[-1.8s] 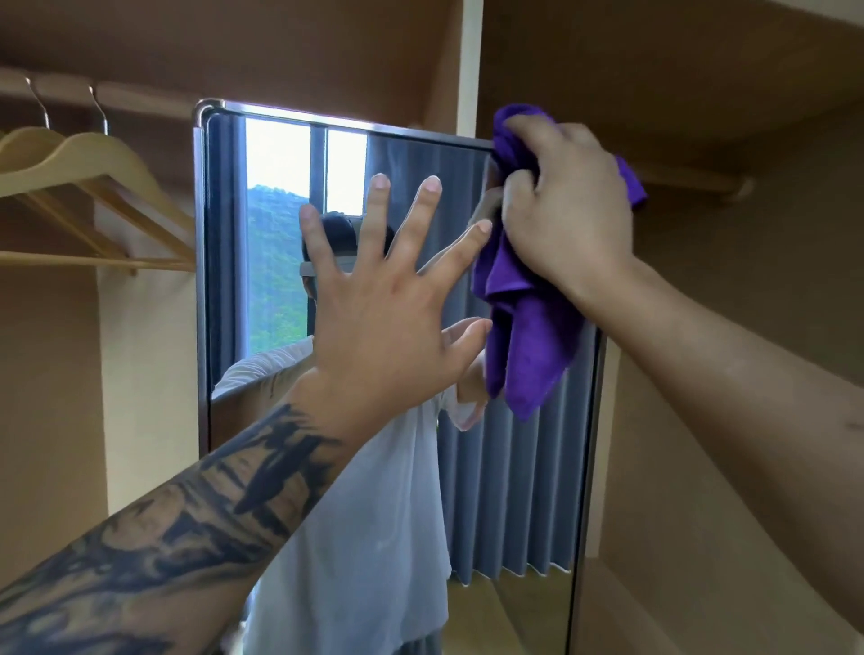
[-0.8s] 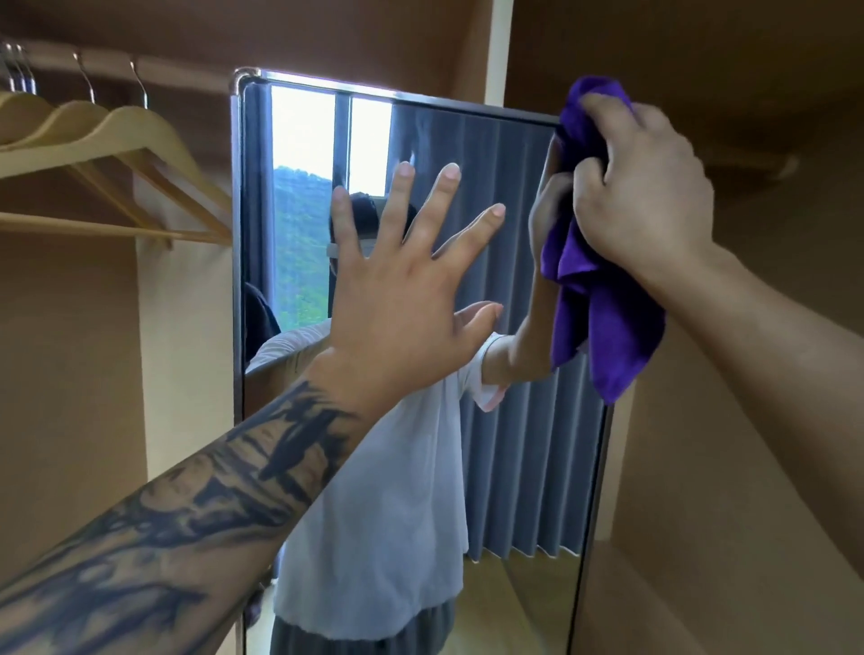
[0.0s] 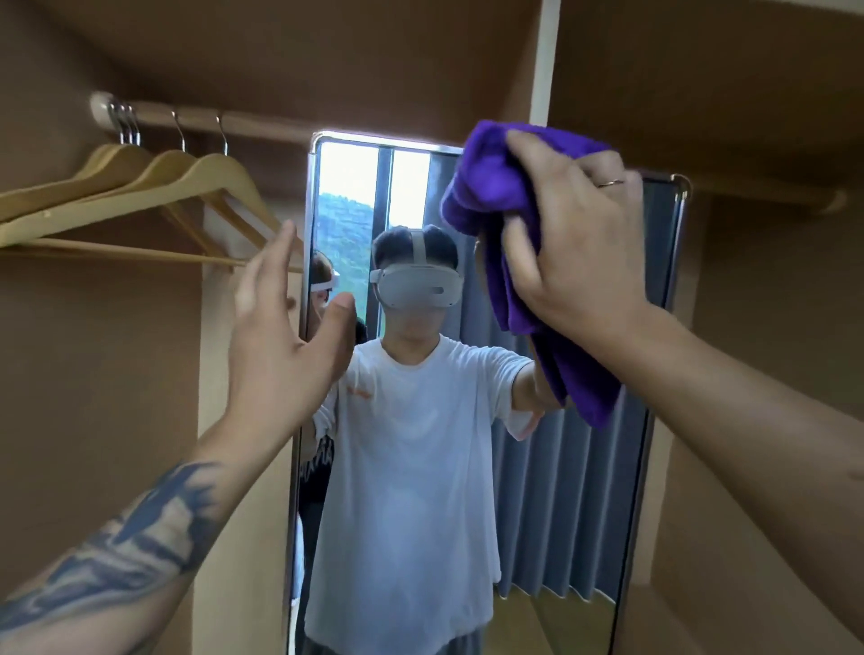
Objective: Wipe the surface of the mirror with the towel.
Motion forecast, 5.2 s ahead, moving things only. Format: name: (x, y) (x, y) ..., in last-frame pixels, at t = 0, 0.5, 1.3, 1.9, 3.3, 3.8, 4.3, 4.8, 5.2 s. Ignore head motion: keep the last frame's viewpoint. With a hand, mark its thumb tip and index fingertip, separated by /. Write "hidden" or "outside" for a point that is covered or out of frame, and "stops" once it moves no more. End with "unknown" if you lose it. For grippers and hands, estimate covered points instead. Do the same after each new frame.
purple towel: (527, 243) (429, 270) (468, 329) (548, 302) (612, 347) (621, 282) (613, 307) (602, 378) (593, 346)
metal-framed rectangular mirror: (479, 405) (473, 379) (479, 394) (482, 400) (471, 417) (473, 427) (480, 435) (469, 427) (463, 426)
left hand: (339, 295)/(292, 225) (306, 299)/(292, 252) (299, 301)/(290, 256) (305, 306)/(304, 257) (330, 321)/(279, 260) (328, 323)/(284, 259) (311, 319)/(282, 257) (298, 320)/(277, 263) (323, 326)/(279, 260)
right hand: (513, 217)/(517, 141) (375, 262)/(362, 201) (408, 276)/(384, 226) (494, 245)/(470, 202) (577, 295)/(566, 240) (620, 216)/(639, 153) (602, 251)/(618, 185) (572, 335)/(562, 277) (579, 294)/(582, 231)

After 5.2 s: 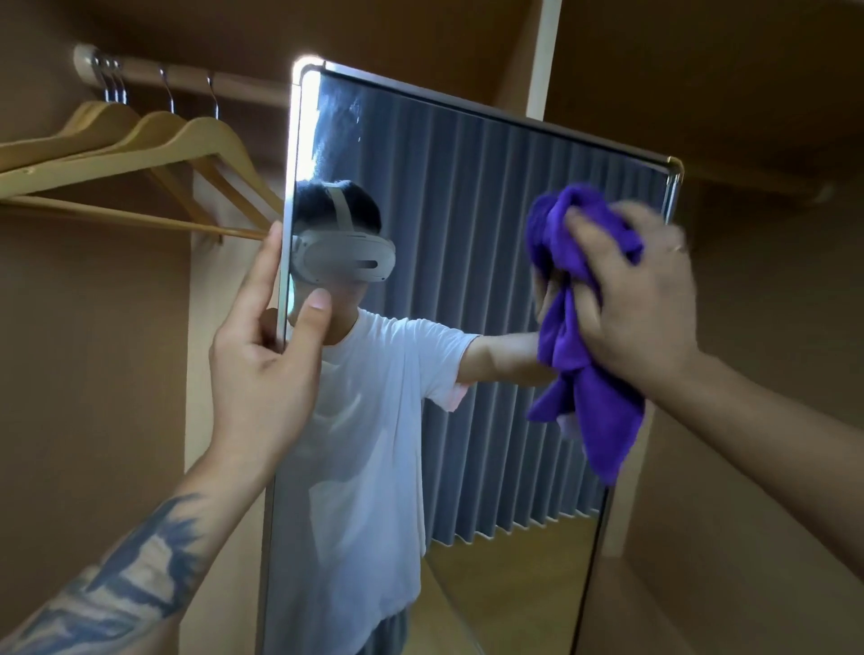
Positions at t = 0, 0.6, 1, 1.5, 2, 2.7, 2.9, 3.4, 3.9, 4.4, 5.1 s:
purple towel: (581, 324) (577, 347) (544, 357) (540, 317) (502, 325) (514, 278) (457, 364) (420, 328) (412, 316) (388, 388) (419, 388)
metal-framed rectangular mirror: (452, 389) (457, 385) (456, 387) (455, 388) (456, 382) (459, 386) (458, 388) (461, 397) (456, 398) (460, 404) (454, 400)
left hand: (316, 293)/(273, 226) (317, 295)/(273, 230) (337, 305)/(273, 224) (336, 308)/(273, 227) (334, 314)/(265, 229) (317, 304)/(262, 227) (289, 294)/(257, 235) (271, 294)/(259, 245) (285, 318)/(267, 256) (269, 347)/(271, 286) (266, 360)/(256, 290)
right hand: (570, 272)/(576, 210) (545, 305)/(527, 256) (520, 313)/(499, 266) (538, 255)/(545, 191) (484, 267)/(479, 196) (492, 212)/(484, 144) (425, 313)/(395, 259) (380, 289)/(343, 234) (384, 258)/(358, 195) (348, 329)/(305, 287) (399, 319)/(366, 276)

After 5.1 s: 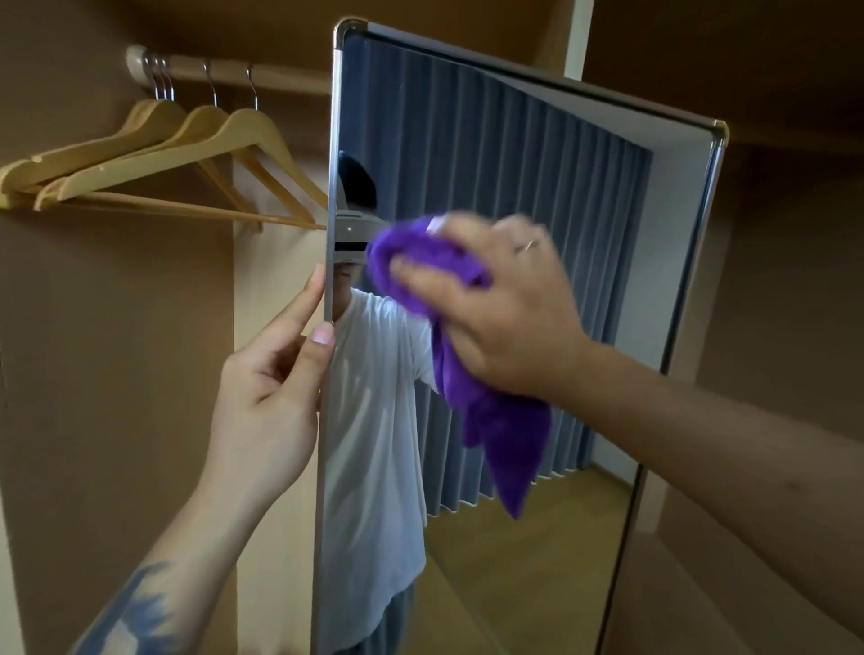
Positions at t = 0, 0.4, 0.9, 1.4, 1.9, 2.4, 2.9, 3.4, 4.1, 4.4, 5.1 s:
purple towel: (462, 358) (509, 355) (520, 388) (542, 386) (572, 363) (604, 361) (589, 423) (628, 405) (625, 410) (623, 360) (490, 448)
metal-framed rectangular mirror: (497, 367) (496, 373) (489, 371) (483, 368) (485, 370) (489, 379) (492, 379) (495, 380) (494, 392) (486, 386) (487, 390)
right hand: (442, 293)/(410, 253) (493, 292)/(471, 240) (496, 355)/(465, 335) (511, 356)/(487, 333) (545, 323)/(530, 276) (602, 314)/(604, 255) (566, 379)/(551, 339) (614, 394)/(587, 358) (605, 371)/(585, 330) (613, 325)/(616, 270) (480, 441)/(481, 371)

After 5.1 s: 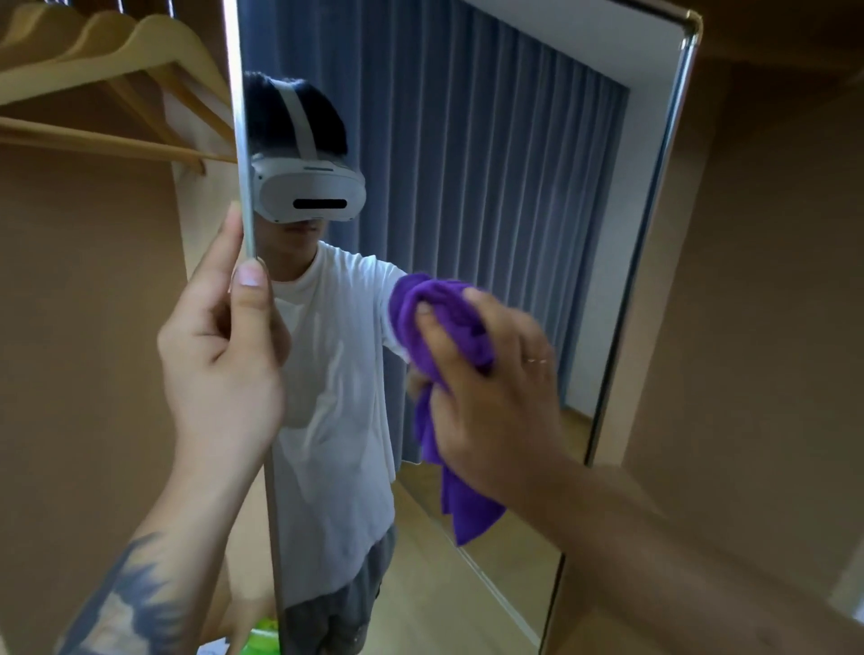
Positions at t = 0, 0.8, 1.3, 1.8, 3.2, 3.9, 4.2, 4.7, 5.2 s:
purple towel: (445, 385) (476, 346) (391, 378) (479, 347) (460, 414) (352, 426) (542, 386) (316, 408) (519, 409)
metal-framed rectangular mirror: (439, 324) (440, 337) (442, 330) (445, 340) (443, 349) (443, 348) (448, 345) (447, 335) (444, 350)
left hand: (238, 267)/(222, 206) (242, 267)/(227, 208) (242, 262)/(226, 206) (246, 278)/(228, 204) (241, 330)/(233, 270) (248, 337)/(239, 278) (246, 339)/(236, 280) (254, 336)/(248, 286) (244, 338)/(234, 293)
right hand: (435, 378)/(433, 305) (487, 321)/(509, 256) (391, 332)/(347, 283) (492, 315)/(513, 252) (441, 365)/(442, 335) (356, 399)/(335, 340) (568, 357)/(587, 299) (309, 399)/(293, 345) (526, 382)/(532, 328)

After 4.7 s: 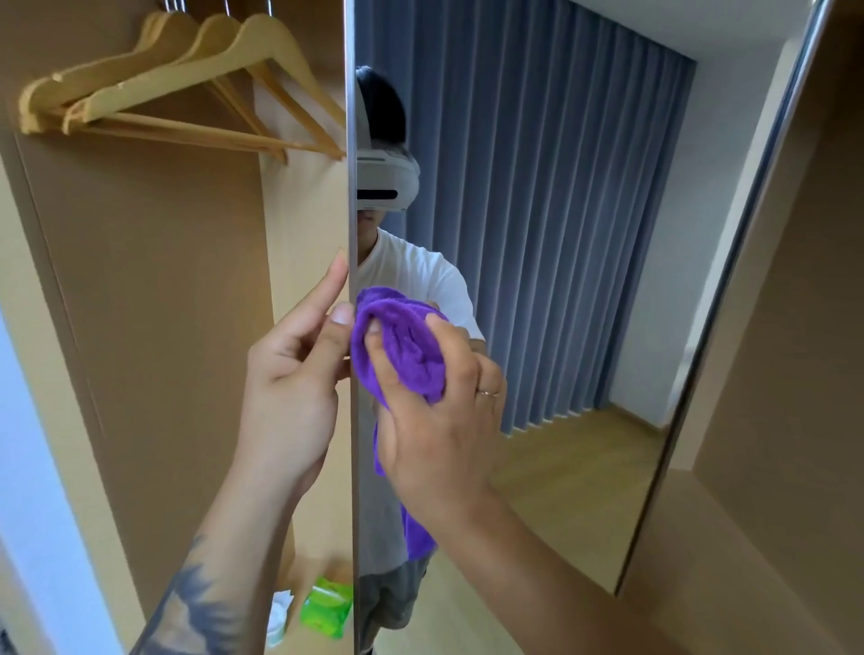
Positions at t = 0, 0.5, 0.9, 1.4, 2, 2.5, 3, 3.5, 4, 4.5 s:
purple towel: (402, 378) (595, 396) (638, 392) (408, 376) (544, 409) (576, 399) (406, 467) (472, 351) (453, 459) (471, 481)
metal-framed rectangular mirror: (533, 313) (526, 329) (524, 327) (519, 324) (529, 332) (524, 336) (513, 344) stops
left hand: (351, 307)/(350, 260) (343, 308)/(334, 268) (346, 321)/(337, 280) (341, 329)/(337, 285) (339, 352)/(336, 307) (345, 389)/(332, 344) (339, 444)/(341, 397) (341, 449)/(341, 402) (344, 449)/(340, 400) (359, 441)/(343, 395)
right hand: (395, 370)/(384, 317) (604, 368)/(614, 313) (651, 363)/(679, 313) (389, 380)/(389, 329) (509, 404)/(508, 358) (578, 389)/(593, 337) (397, 479)/(370, 453) (444, 324)/(439, 285) (437, 462)/(422, 453) (455, 491)/(442, 485)

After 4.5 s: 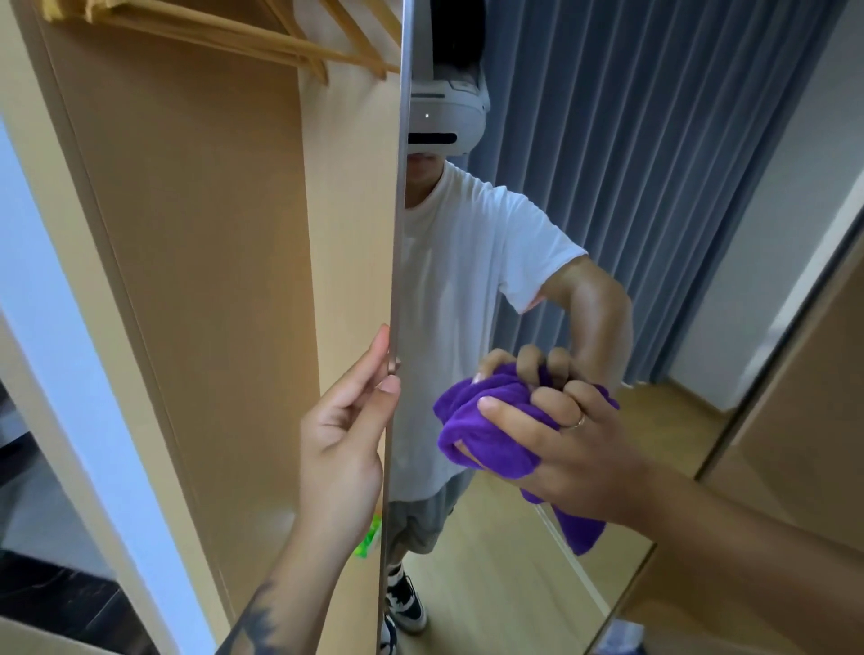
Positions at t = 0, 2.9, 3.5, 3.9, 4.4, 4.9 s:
purple towel: (510, 432) (677, 435) (659, 468) (663, 434) (661, 442) (669, 441)
metal-framed rectangular mirror: (583, 284) (585, 292) (584, 294) (579, 295) (575, 301) (574, 321)
left hand: (396, 380)/(381, 329) (409, 331)/(389, 297) (403, 338)/(387, 306) (403, 357)/(389, 323) (407, 362)/(389, 327) (498, 361)/(492, 300)
right hand: (492, 441)/(480, 434) (659, 419)/(658, 371) (647, 477)/(624, 445) (648, 450)/(631, 405) (619, 454)/(612, 403) (658, 449)/(620, 417)

